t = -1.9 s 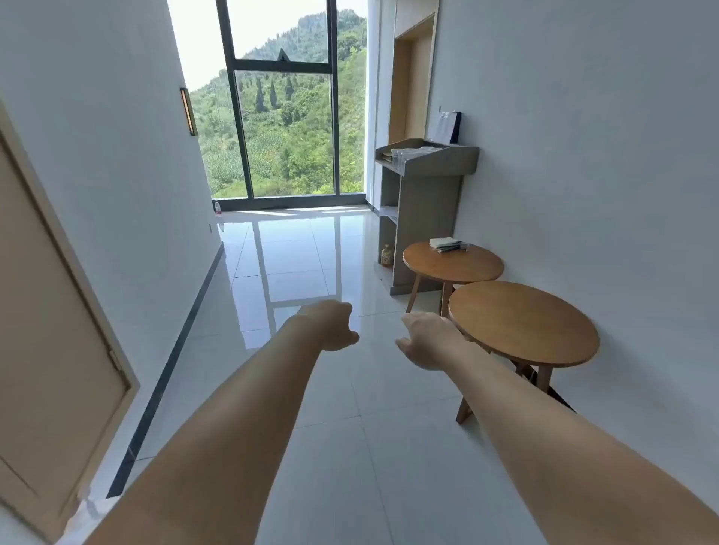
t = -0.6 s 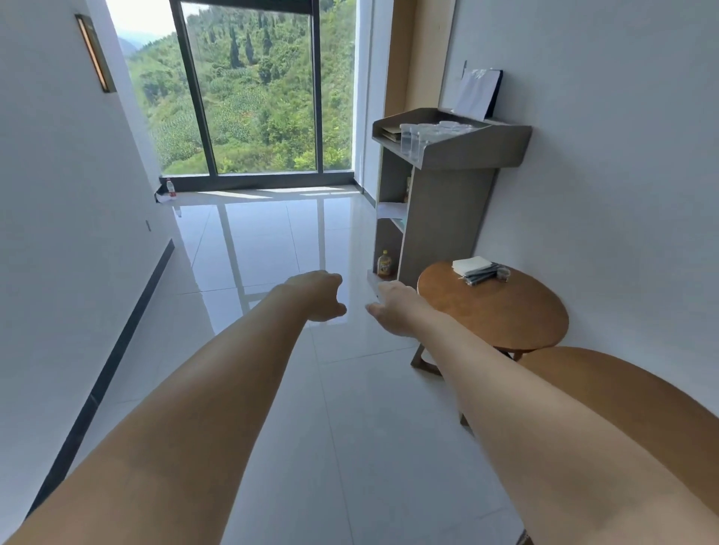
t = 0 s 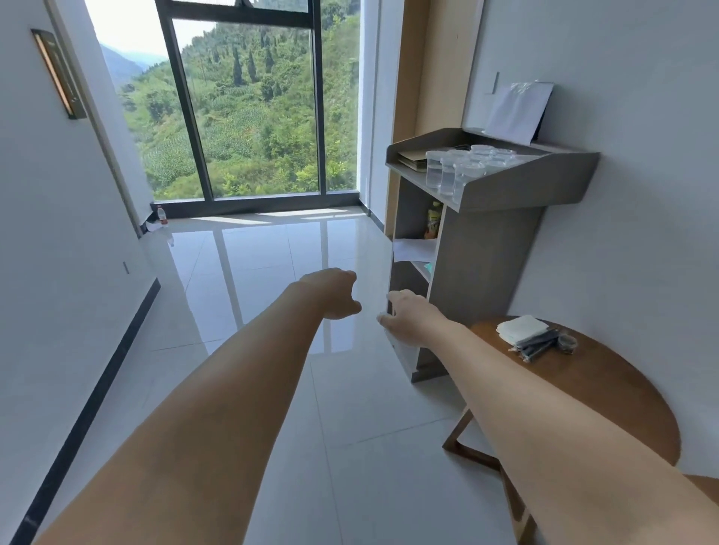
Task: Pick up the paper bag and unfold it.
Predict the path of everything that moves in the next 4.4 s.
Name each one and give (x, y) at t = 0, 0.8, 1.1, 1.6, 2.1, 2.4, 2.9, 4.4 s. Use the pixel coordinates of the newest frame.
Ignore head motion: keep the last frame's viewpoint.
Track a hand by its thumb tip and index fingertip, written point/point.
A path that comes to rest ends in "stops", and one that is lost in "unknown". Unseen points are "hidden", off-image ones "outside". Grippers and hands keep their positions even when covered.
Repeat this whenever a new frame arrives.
brown paper bag with handles: (417, 155) (417, 155) (417, 155) (417, 155) (417, 155) (420, 143) (415, 147) (349, 177)
left hand: (360, 300)/(352, 274) (354, 194)/(354, 184) (371, 175)/(370, 173) (393, 163)/(396, 159) (412, 160)/(419, 159) (416, 150)/(418, 153) (400, 144)/(399, 136) (362, 179)/(364, 185)
right hand: (377, 312)/(387, 296) (367, 197)/(375, 194) (383, 179)/(390, 178) (398, 166)/(407, 166) (417, 157)/(423, 161) (424, 147)/(421, 154) (419, 153)/(428, 151) (356, 174)/(351, 174)

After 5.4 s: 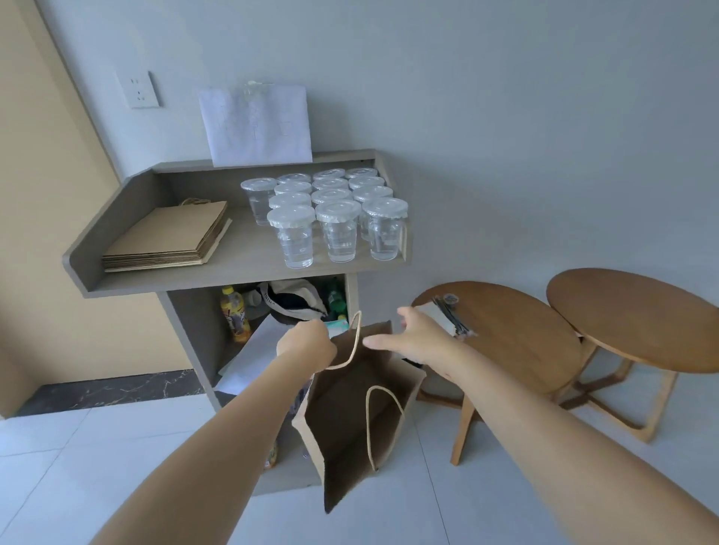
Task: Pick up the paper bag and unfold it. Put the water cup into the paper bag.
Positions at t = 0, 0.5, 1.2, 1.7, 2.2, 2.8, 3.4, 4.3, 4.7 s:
brown paper bag with handles: (355, 410) (434, 363) (505, 350) (498, 346) (502, 328) (502, 336) stops
clear lidded water cup: (385, 228) (385, 228) (385, 228) (385, 228) (385, 228) (385, 228) (383, 223) (510, 265) (545, 277)
left hand: (319, 343)/(318, 350) (419, 302)/(394, 323) (506, 306)/(479, 319) (481, 301)/(475, 305) (498, 281)/(482, 277) (398, 213)/(393, 215) (392, 228)/(368, 220) (539, 278)/(506, 260) (503, 291)/(498, 283)
right hand: (367, 333)/(392, 307) (511, 322)/(504, 325) (568, 307)/(568, 304) (543, 305)/(542, 308) (546, 275)/(539, 270) (412, 209)/(406, 198) (386, 211)/(388, 206) (508, 266)/(505, 242) (537, 279)/(545, 252)

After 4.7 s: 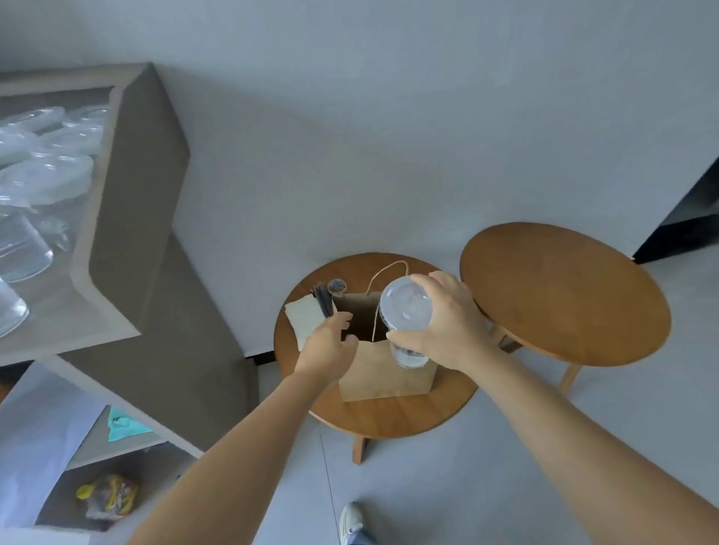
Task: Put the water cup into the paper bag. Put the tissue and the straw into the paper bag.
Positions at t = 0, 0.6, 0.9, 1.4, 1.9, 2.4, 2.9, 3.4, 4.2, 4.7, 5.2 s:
brown paper bag with handles: (382, 357) (393, 350) (386, 349) (391, 354) (397, 356) (395, 370) stops
clear lidded water cup: (407, 318) (434, 267) (403, 295) (392, 333) (399, 363) (408, 356) stops
white tissue: (304, 318) (304, 318) (304, 318) (304, 318) (304, 318) (304, 318) (304, 318) (304, 318) (306, 318) (301, 292) (326, 250)
wrapped black straw: hidden hidden hidden hidden hidden hidden hidden hidden hidden (308, 289) (325, 259)
left hand: (353, 332)/(351, 310) (388, 349)/(374, 297) (381, 350)/(368, 299) (383, 347)/(366, 297) (395, 340)/(378, 298) (344, 286)/(353, 282) (292, 315)/(296, 314) (300, 324)/(291, 325) (297, 311)/(297, 317) (302, 290)/(301, 292) (327, 245)/(327, 242)
right hand: (387, 330)/(408, 273) (407, 278)/(448, 236) (383, 301)/(414, 259) (397, 353)/(373, 308) (404, 366)/(384, 343) (366, 264)/(353, 269) (333, 294)/(328, 290) (332, 318)/(332, 317) (330, 318)/(332, 323) (307, 291)/(313, 288) (324, 249)/(338, 240)

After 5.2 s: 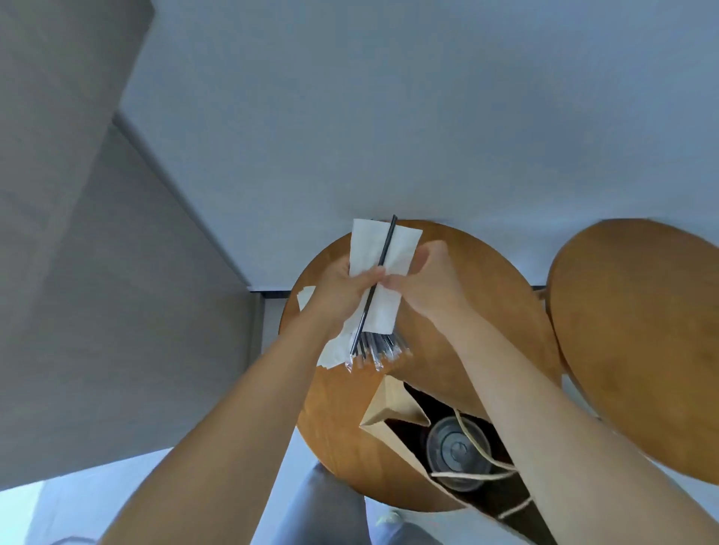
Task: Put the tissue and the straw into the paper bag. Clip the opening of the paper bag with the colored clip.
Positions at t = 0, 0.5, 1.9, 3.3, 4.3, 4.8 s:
brown paper bag with handles: (449, 452) (449, 452) (449, 452) (449, 452) (456, 444) (433, 430)
white tissue: (380, 273) (584, 435) hidden hidden hidden hidden
wrapped black straw: (374, 287) (561, 428) hidden hidden hidden hidden
small green paper clip: hidden hidden hidden hidden (595, 464) (532, 489)
left hand: (384, 265)/(383, 254) (548, 404)/(550, 383) (397, 346)/(403, 331) (367, 295)/(370, 298) (481, 474)/(501, 442) (471, 450)/(459, 452)
right hand: (378, 271)/(404, 254) (617, 409)/(610, 407) (455, 347)/(446, 350) (384, 270)/(385, 277) (603, 457)/(595, 462) (539, 483)/(523, 476)

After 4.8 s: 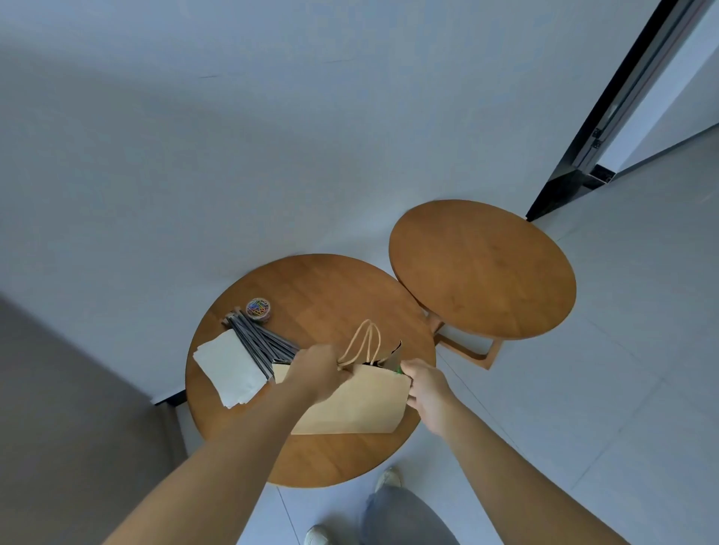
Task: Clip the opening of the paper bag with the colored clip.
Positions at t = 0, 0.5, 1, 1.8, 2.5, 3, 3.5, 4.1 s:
brown paper bag with handles: (348, 396) (347, 400) (347, 398) (344, 398) (356, 365) (463, 305) (513, 269) (480, 191)
small green paper clip: (401, 370) (356, 357) (352, 354) (352, 356) (376, 315) (500, 252) (551, 212) hidden
left hand: (350, 365)/(343, 371) (347, 363)/(337, 371) (344, 359)/(338, 369) (342, 350)/(334, 366) (365, 305)/(357, 315) (492, 246)/(485, 255) (546, 212)/(549, 208) (487, 147)/(483, 153)
right hand: (402, 362)/(394, 366) (359, 347)/(358, 356) (356, 338)/(356, 350) (368, 374)/(356, 367) (458, 339)/(421, 349) (567, 243)/(536, 257) (561, 208)/(568, 213) (507, 144)/(512, 149)

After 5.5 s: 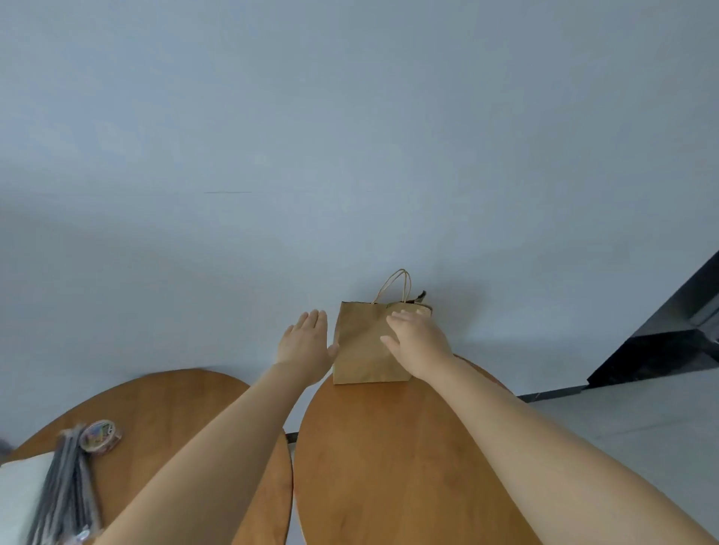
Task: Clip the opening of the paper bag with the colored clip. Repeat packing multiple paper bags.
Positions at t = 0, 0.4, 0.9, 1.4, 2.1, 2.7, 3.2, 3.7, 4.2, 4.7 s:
left hand: (335, 336)/(320, 302) (175, 459)/(151, 393) unknown
right hand: (383, 331)/(390, 326) (226, 456)/(242, 415) unknown

